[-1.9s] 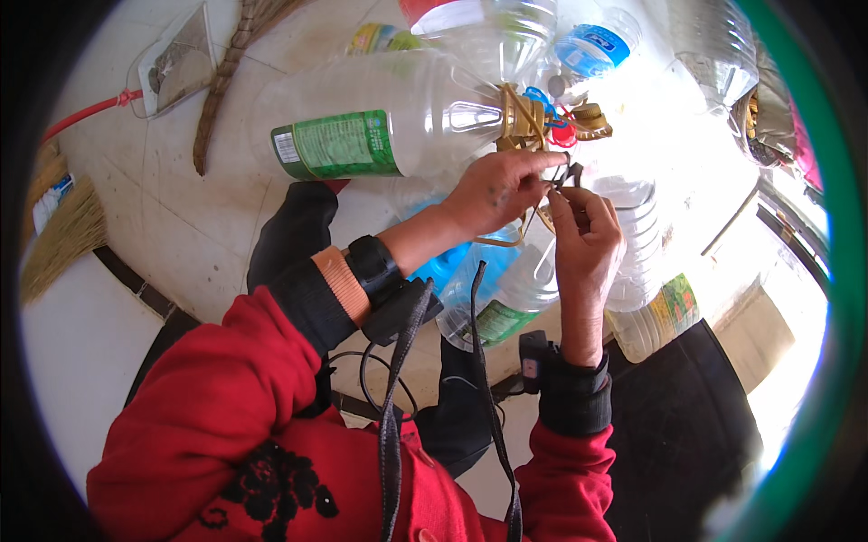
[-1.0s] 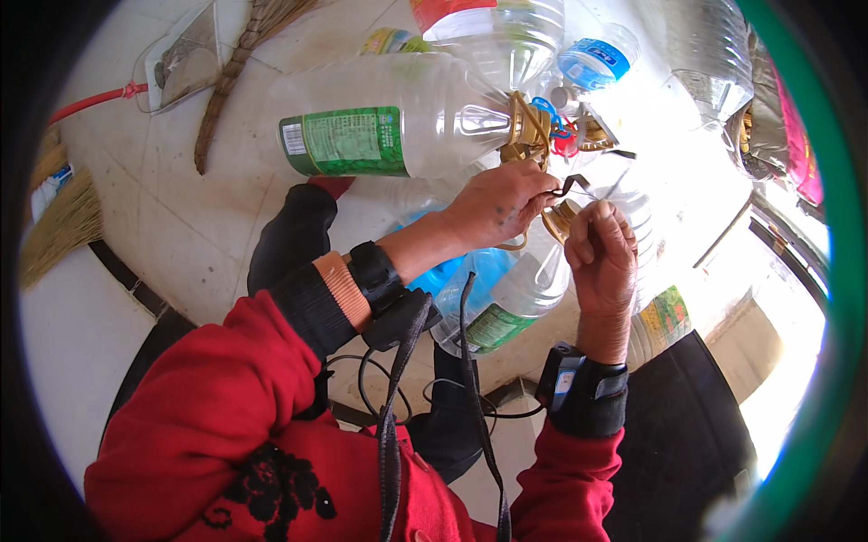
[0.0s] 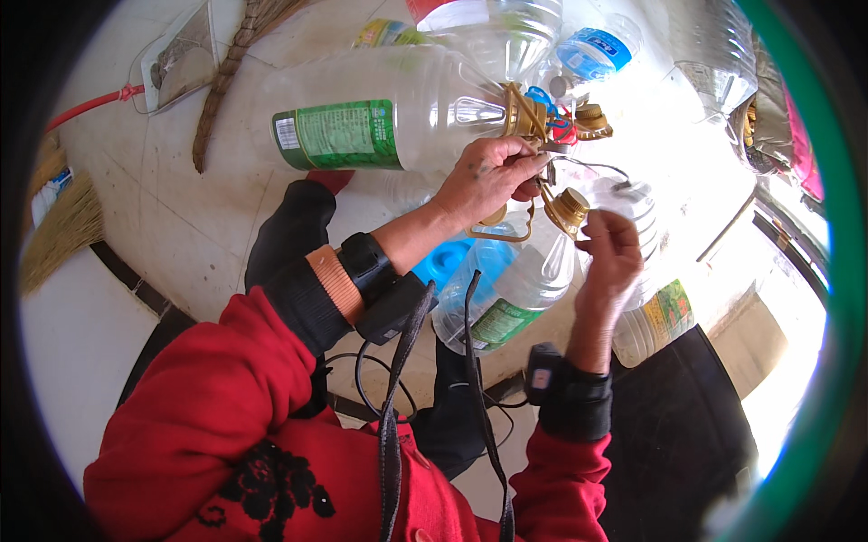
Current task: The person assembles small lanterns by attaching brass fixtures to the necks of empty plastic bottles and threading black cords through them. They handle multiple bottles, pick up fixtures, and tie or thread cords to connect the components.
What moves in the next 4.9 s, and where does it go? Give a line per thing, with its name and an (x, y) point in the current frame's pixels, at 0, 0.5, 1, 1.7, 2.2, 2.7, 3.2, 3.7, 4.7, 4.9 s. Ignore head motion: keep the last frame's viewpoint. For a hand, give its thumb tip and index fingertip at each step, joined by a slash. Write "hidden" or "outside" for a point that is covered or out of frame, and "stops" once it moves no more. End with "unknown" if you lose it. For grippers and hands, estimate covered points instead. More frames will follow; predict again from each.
bunch of plastic bottles strung on a cord: (559, 149) (554, 148) (555, 149) (544, 144) (542, 143) (544, 145) (549, 151) (554, 153) (594, 203) (599, 206)
clear jug with green label and gold cap: (382, 115) (381, 113) (384, 112) (377, 106) (380, 114) (367, 110) (338, 99) (342, 91) (371, 157) (371, 157)
clear jug with red label and gold cap: (488, 30) (491, 31) (493, 33) (491, 32) (490, 33) (490, 36) (504, 37) (498, 38) (521, 50) (533, 51)
left hand: (543, 160)/(542, 171) (539, 159)/(534, 173) (539, 164)/(538, 168) (520, 163)/(508, 159) (512, 153)/(523, 150) (493, 121)/(500, 120) (437, 66)/(457, 66) (460, 68)/(453, 46) (537, 209)/(541, 182) (540, 201)/(541, 173)
right hand: (592, 218)/(596, 212) (534, 187)/(543, 181) (547, 186)/(549, 177) (555, 171)/(554, 164) (526, 177)/(534, 157) (538, 210)/(550, 181) (622, 242)/(627, 225) (618, 236)/(597, 240) (748, 369)/(726, 365) (742, 365)/(745, 347)

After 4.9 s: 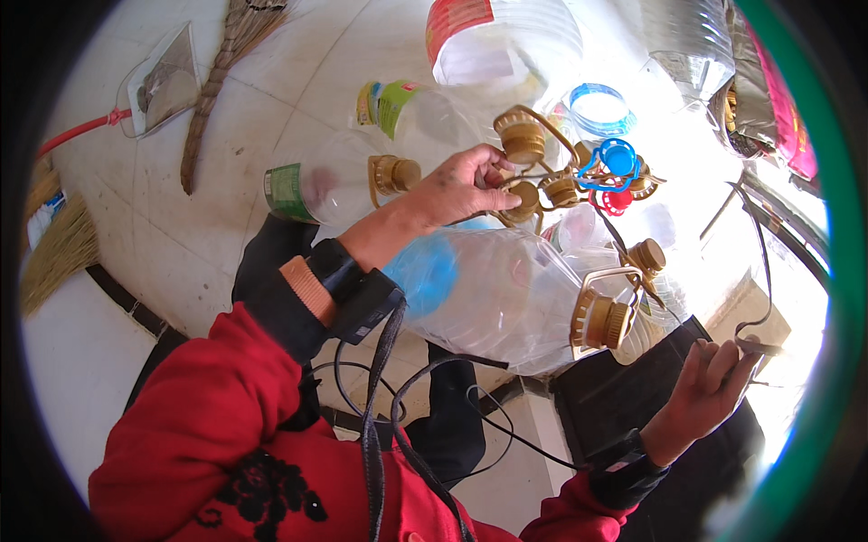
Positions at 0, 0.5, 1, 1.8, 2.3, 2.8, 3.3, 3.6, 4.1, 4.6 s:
bunch of plastic bottles strung on a cord: (576, 203) (580, 210) (529, 164) (556, 158) stops
large yellowed ribbed plastic jug: (644, 329) (644, 329) (644, 329) (665, 325) (653, 307) (653, 285) (610, 337) (591, 346) (650, 377) (650, 394)
clear jug with red label and gold cap: (502, 54) (537, 33) (516, 3) (559, 7) stops
left hand: (513, 203)/(514, 175) (547, 222)/(545, 211) (485, 92)/(514, 59) (611, 313)/(616, 297) (627, 345)/(652, 337) (612, 304)/(629, 291) (533, 331)/(561, 326) (525, 337)/(543, 323) (674, 381)/(673, 367) (677, 369)/(676, 364)
right hand: (735, 353)/(737, 334) (721, 370)/(709, 375) (649, 324)/(635, 310) (626, 339)/(632, 340) (574, 335)/(588, 327) (613, 307)/(626, 304) (560, 369)/(562, 362) (597, 404)/(594, 397) (631, 381)/(634, 380) (614, 391)/(628, 384)

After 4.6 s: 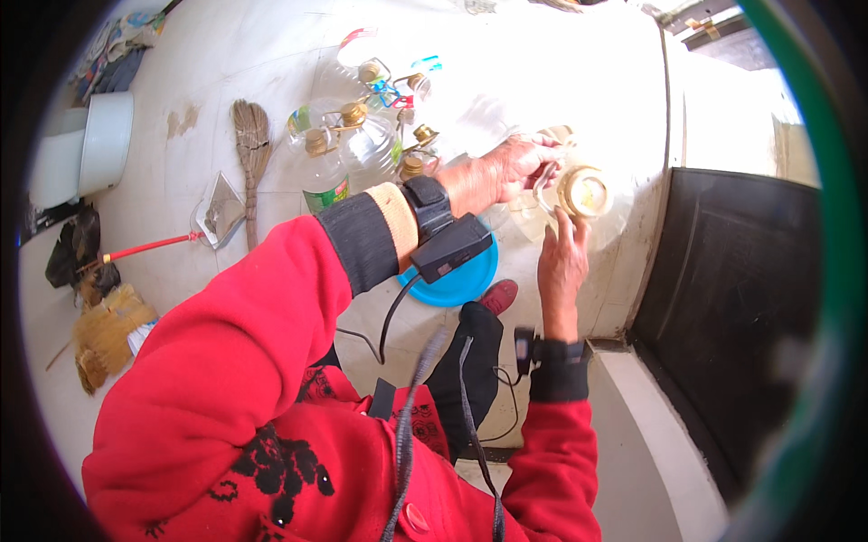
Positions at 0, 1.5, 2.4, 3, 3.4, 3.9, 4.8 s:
large yellowed ribbed plastic jug: (563, 190) (107, 180) (111, 142) (139, 195) (240, 186) (353, 160) (343, 126)
left hand: (564, 144)/(572, 147) (137, 162)/(143, 159) (146, 127)/(155, 118) (179, 121)/(203, 109) (259, 176)/(302, 145) (208, 107)/(219, 104) (183, 38)/(189, 38)
right hand: (554, 230)/(560, 212) (267, 194)/(270, 167) (265, 185)/(294, 151) (189, 177)/(220, 126) (328, 156)/(339, 138) (462, 164)/(465, 164) (433, 171)/(450, 167)

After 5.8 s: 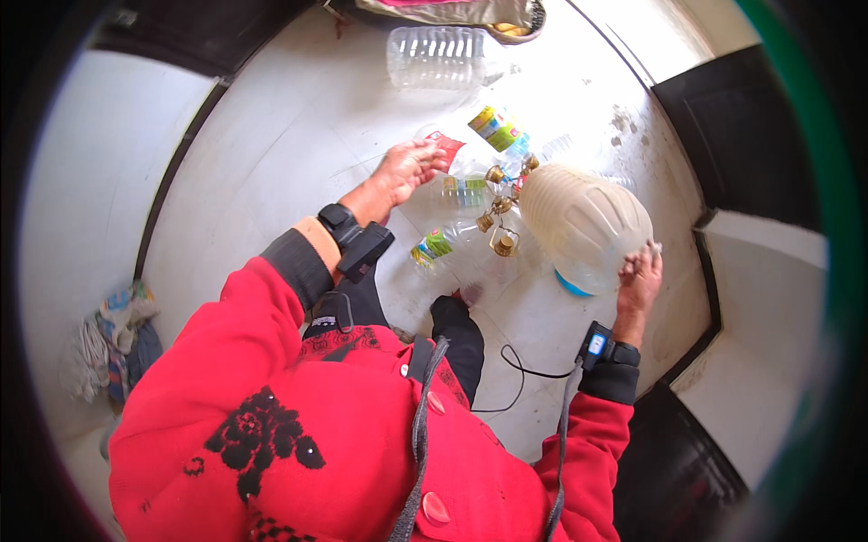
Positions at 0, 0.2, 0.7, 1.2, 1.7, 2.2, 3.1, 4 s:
large yellowed ribbed plastic jug: (586, 228) (572, 197) (562, 179) (567, 174) (567, 178) (572, 212) (549, 213) (626, 248)
clear jug with green label and gold cap: (486, 271) (486, 271) (490, 273) (495, 275) (498, 283) (578, 341) (437, 298) (508, 314)
left hand: (435, 146)/(437, 145) (501, 153)/(501, 157) (535, 159)/(535, 167) (538, 134)/(547, 147) (543, 157)/(546, 166) (570, 275)/(571, 272) (476, 262)/(501, 265) (483, 95)/(486, 98)
right hand: (641, 246)/(646, 236) (595, 204)/(606, 191) (501, 219)/(512, 203) (496, 238)/(502, 231) (526, 285)/(530, 283) (588, 361)/(595, 359) (521, 285)/(514, 299) (597, 326)/(591, 325)

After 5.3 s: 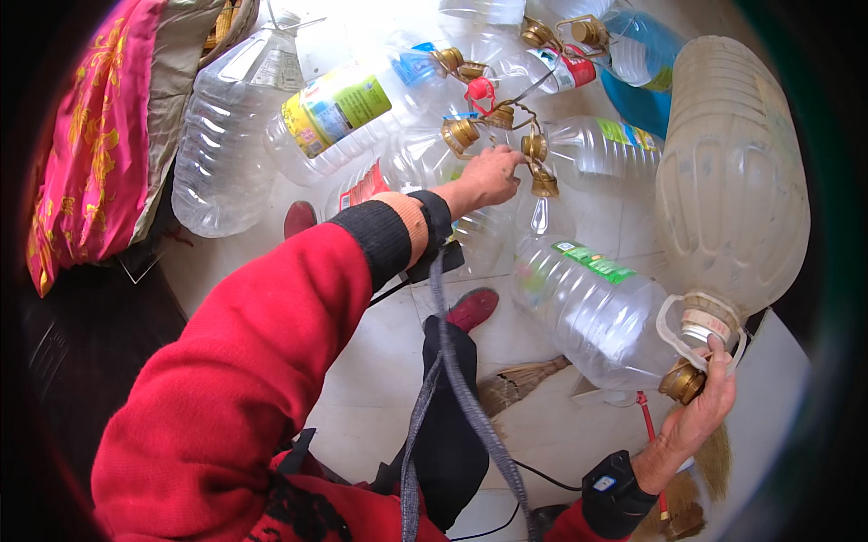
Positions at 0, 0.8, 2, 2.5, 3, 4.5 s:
bunch of plastic bottles strung on a cord: (502, 108) (502, 117) (527, 190) (492, 348) (428, 366) (332, 373)
large yellowed ribbed plastic jug: (732, 183) (738, 187) (766, 173) (706, 74) (471, 118) (525, 70)
clear jug with green label and gold cap: (597, 312) (600, 315) (645, 372) (653, 346) (531, 314) (480, 328)
clear jug with red label and gold cap: (393, 169) (393, 169) (547, 334) (551, 400) (297, 178) (372, 111)
left hand: (514, 181)/(520, 161) (483, 172)/(483, 153) (716, 316)/(669, 309) (717, 374)/(679, 349) (595, 274)/(557, 258) (488, 326)/(516, 282)
right hand: (722, 352)/(712, 338) (721, 351)/(711, 344) (750, 398)/(738, 393) (732, 302)/(732, 302) (588, 225)/(607, 227) (638, 193)/(624, 199)

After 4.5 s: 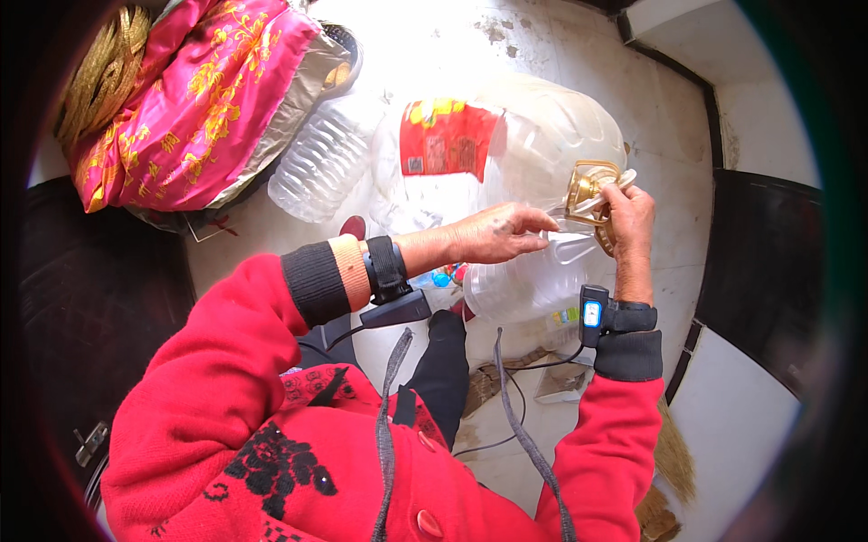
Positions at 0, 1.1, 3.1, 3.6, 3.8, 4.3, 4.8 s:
bunch of plastic bottles strung on a cord: (448, 271) (439, 226) (430, 250) (424, 230) (427, 230) (422, 233) (423, 238)
large yellowed ribbed plastic jug: (556, 135) (603, 111) (422, 96) (504, 65) (529, 30) (469, 56) (474, 77)
clear jug with green label and gold cap: (529, 278) (539, 248) (527, 148) (609, 132) (641, 115) hidden hidden
clear jug with red label and gold cap: (481, 149) (527, 98) (432, 177) (543, 119) (553, 75) (419, 122) (404, 140)
left hand: (544, 239)/(554, 225) (557, 182)/(538, 184) (401, 198)/(407, 196) (399, 185)/(406, 184) (399, 185)/(405, 184) (403, 192)/(409, 191) (407, 197)/(412, 197)
right hand: (606, 185)/(602, 195) (652, 164)/(643, 175) (496, 99)/(494, 93) (620, 20)/(632, 19) (641, 4)/(656, 2) (485, 100)/(502, 90) (454, 120)/(471, 99)

